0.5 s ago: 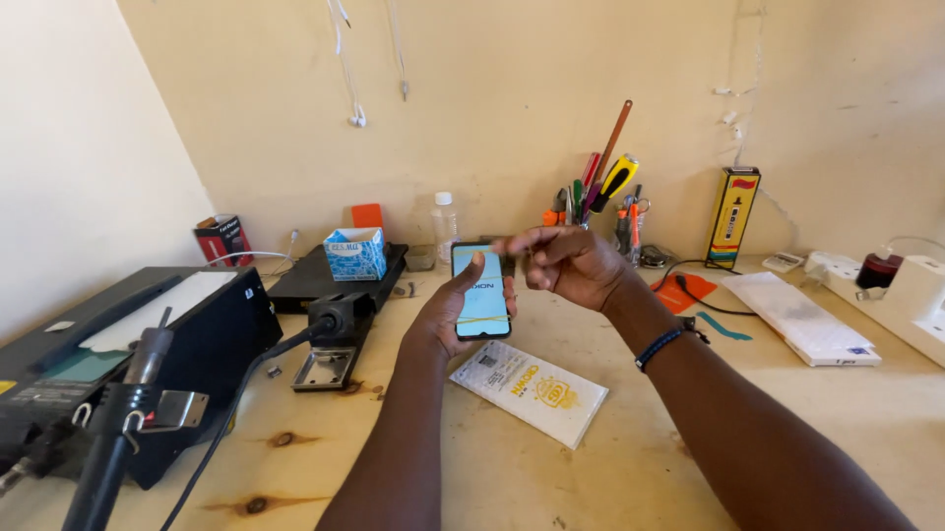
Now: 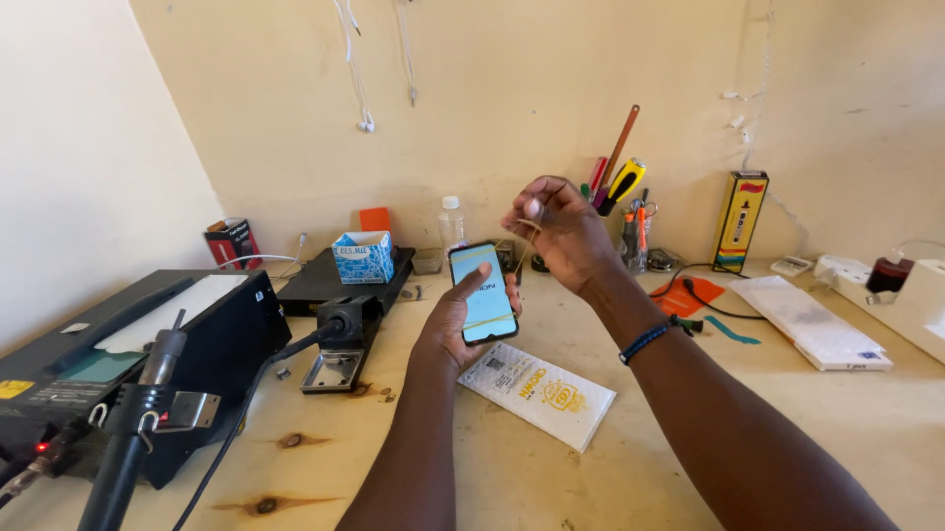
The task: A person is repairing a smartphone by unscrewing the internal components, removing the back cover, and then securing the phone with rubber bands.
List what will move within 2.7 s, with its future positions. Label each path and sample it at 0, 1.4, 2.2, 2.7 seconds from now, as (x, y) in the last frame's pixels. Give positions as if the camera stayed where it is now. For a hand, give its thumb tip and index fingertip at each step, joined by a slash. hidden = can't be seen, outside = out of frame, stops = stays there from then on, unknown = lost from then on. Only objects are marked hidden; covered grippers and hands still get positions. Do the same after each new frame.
Nokia smartphone: (483, 294) (511, 291) (485, 275) (496, 281)
yellow rubber band: (526, 240) (529, 248) (487, 246) (505, 242)
left hand: (489, 262)/(509, 274) (529, 266)/(531, 276) (469, 242)/(504, 238) (477, 261)/(518, 253)
right hand: (526, 203)/(529, 191) (532, 225)/(518, 221) (518, 259)/(514, 262) (531, 243)/(529, 231)

